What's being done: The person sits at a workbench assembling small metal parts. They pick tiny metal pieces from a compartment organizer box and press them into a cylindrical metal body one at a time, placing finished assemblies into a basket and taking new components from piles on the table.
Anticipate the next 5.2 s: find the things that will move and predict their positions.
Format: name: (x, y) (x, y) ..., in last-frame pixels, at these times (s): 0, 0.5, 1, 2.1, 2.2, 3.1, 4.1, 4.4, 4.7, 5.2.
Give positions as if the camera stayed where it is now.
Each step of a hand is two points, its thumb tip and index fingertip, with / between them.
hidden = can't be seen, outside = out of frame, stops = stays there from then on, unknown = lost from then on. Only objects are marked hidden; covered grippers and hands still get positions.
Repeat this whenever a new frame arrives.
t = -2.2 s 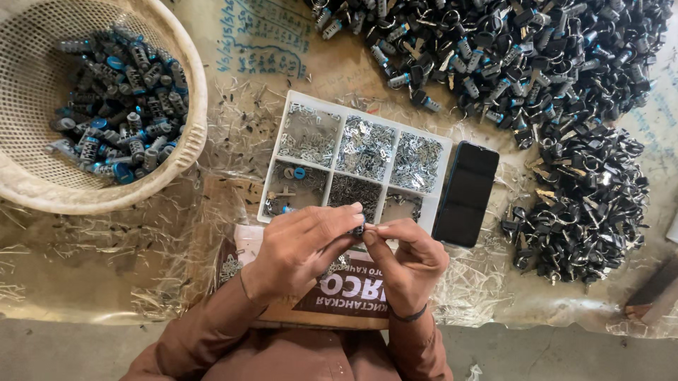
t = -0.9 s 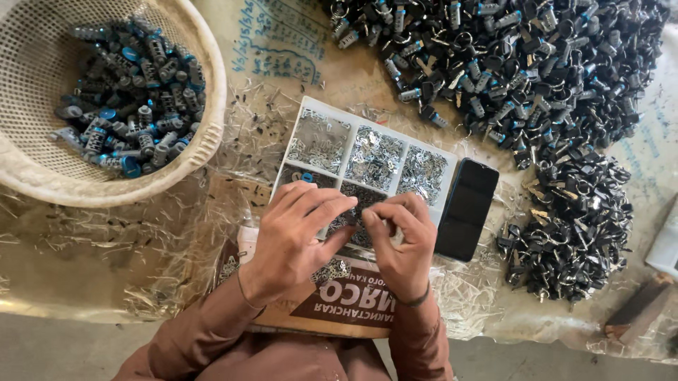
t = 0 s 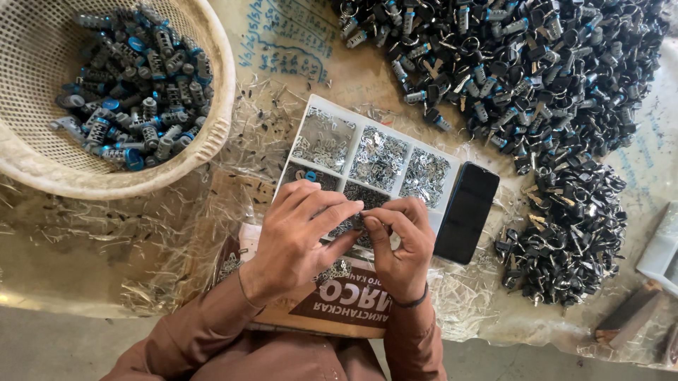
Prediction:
grey lock cylinder with blue cap: (357, 220) (358, 219) (356, 219) (358, 220) (358, 221) (356, 214) (354, 217) (359, 219) (363, 245) (356, 233)
left hand: (354, 233)/(358, 204) (352, 232)/(360, 203) (350, 232)/(359, 203) (348, 233)/(362, 205) (346, 234)/(363, 206) (354, 227)/(357, 198) (349, 228)/(359, 201) (357, 231)/(357, 202) (356, 255)/(357, 226) (356, 244)/(353, 216)
right hand: (367, 216)/(368, 213) (364, 216)/(367, 211) (363, 218)/(366, 213) (363, 222)/(368, 216) (363, 223)/(368, 216) (374, 199)/(380, 196) (362, 221)/(369, 216) (373, 213)/(380, 209) (382, 250)/(387, 228) (528, 205)/(546, 197)

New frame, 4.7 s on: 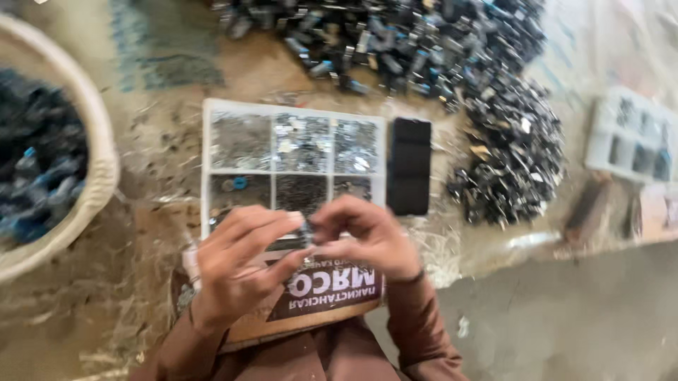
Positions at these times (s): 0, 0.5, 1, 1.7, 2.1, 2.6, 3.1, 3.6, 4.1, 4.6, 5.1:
grey lock cylinder with blue cap: (306, 232) (296, 222) (291, 219) (353, 331) (166, 337) (170, 338) (299, 353) (324, 340) (323, 331) (316, 329) (320, 325)
black-headed keys on a ring: hidden hidden (516, 217) (424, 239) stops
left hand: (304, 243)/(292, 216) (301, 233)/(286, 207) (299, 233)/(282, 205) (348, 344)/(348, 316) (187, 343)/(148, 335) (189, 343)/(150, 331) (301, 368)/(295, 334) (323, 355)/(323, 326) (318, 343)/(322, 318) (313, 344)/(313, 316) (316, 340)/(318, 310)
right hand: (333, 229)/(333, 206) (469, 140)/(482, 126) (524, 210)/(517, 212) (409, 295)/(413, 277) (257, 341)/(253, 310) (271, 331)/(264, 311) (318, 364)/(316, 354) (345, 328)/(354, 327) (331, 319)/(337, 316) (345, 308)/(351, 293) (325, 319)/(342, 277)

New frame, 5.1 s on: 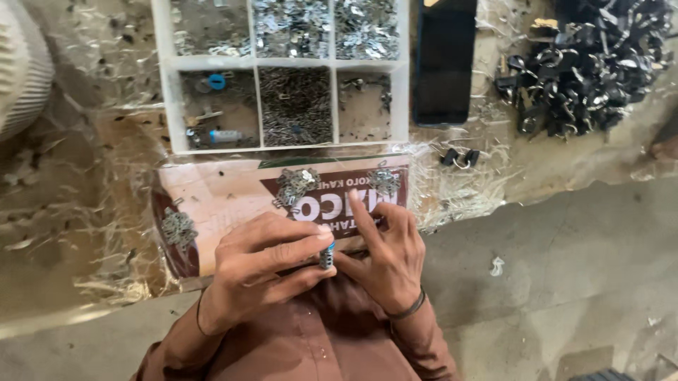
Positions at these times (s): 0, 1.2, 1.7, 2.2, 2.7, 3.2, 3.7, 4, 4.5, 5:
grey lock cylinder with blue cap: (327, 255) (332, 257) (337, 264) (330, 260) (327, 252) (329, 259) (258, 243) (274, 249) (316, 262) (320, 263)
left hand: (325, 272)/(323, 238) (329, 271)/(329, 239) (328, 283)/(331, 244) (327, 276)/(325, 243) (323, 269)/(328, 237) (319, 268)/(330, 239) (262, 259)/(248, 223) (277, 264)/(262, 229) (313, 276)/(309, 244) (316, 275)/(314, 245)
right hand: (340, 253)/(357, 205) (344, 265)/(347, 260) (356, 273)/(353, 261) (346, 254)/(351, 249) (348, 247)/(351, 238) (347, 252)/(352, 235) (318, 256)/(331, 224) (311, 265)/(315, 231) (341, 263)/(351, 259) (340, 255)/(336, 255)

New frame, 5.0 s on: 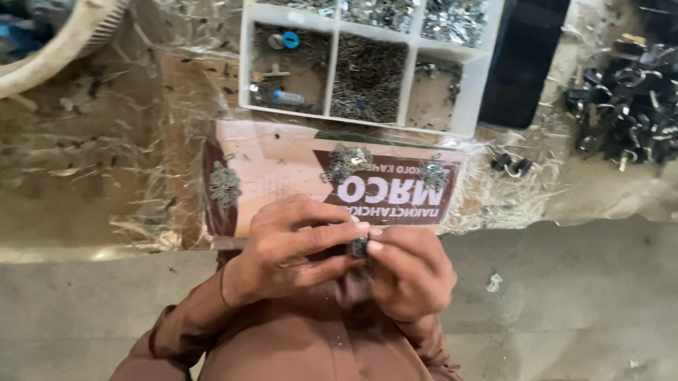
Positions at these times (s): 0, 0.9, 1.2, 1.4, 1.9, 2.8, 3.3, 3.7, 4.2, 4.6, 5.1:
grey lock cylinder with blue cap: (359, 247) (163, 217) (213, 217) (259, 228) (348, 253) (363, 246) (326, 230) (331, 233) (358, 241) stops
left hand: (350, 257)/(359, 227) (192, 232)/(145, 201) (229, 232)/(194, 201) (268, 244)/(244, 212) (342, 267)/(346, 234) (353, 265)/(360, 229) (324, 248)/(323, 212) (332, 251)/(330, 213) (353, 259)/(358, 223) stops
right hand: (375, 243)/(375, 241) (261, 233)/(265, 181) (257, 225)/(252, 169) (322, 249)/(308, 228) (376, 248)/(378, 243) (373, 245)/(379, 238) (344, 227)/(361, 192) (357, 253)/(357, 240) (382, 250)/(396, 248) (368, 245)/(376, 240) (382, 210)/(409, 189)

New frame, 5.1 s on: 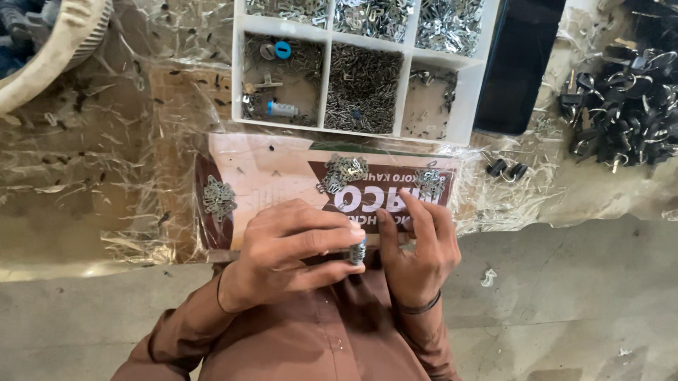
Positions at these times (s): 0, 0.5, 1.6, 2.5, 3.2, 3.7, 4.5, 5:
grey lock cylinder with blue cap: (358, 250) (357, 249) (373, 253) (373, 253) (357, 233) (364, 238) (354, 231) hidden
black-headed keys on a ring: (506, 169) (506, 169) (506, 169) (506, 169) (506, 169) (412, 237) (386, 232) hidden
left hand: (351, 268)/(355, 234) (353, 265)/(355, 231) (363, 275)/(370, 234) (366, 270)/(370, 233) (352, 243)/(361, 227) (360, 242)/(368, 225) (341, 247)/(332, 222) (328, 235)/(320, 212)
right hand: (376, 217)/(403, 196) (365, 232)/(409, 189) (385, 264)/(390, 251) (383, 256)/(392, 240) (487, 175)/(507, 167) (409, 243)/(422, 228) (380, 230)/(381, 216) (510, 153)/(530, 109)

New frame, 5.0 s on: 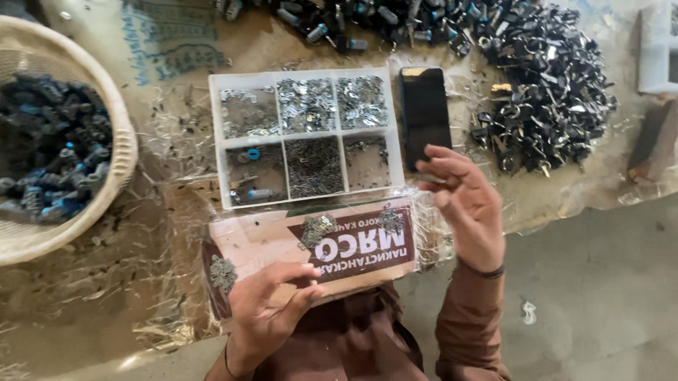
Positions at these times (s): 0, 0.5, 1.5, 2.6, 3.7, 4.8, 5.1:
black-headed keys on a ring: hidden hidden hidden (484, 214) (447, 198) stops
grey lock cylinder with blue cap: (260, 194) (260, 194) (260, 194) (260, 194) (245, 204) (321, 229) (343, 229)
left hand: (317, 287)/(306, 269) (321, 277)/(311, 261) (348, 273)/(342, 252) (326, 268)/(318, 252) (256, 218)/(250, 201) (309, 249)/(310, 220) (330, 251)/(328, 219)
right hand: (435, 187)/(439, 153) (484, 57)/(499, 30) (476, 92)/(486, 81) (492, 188)/(491, 179) (360, 272)/(368, 263) (341, 235)/(345, 218) (347, 243)/(361, 234)

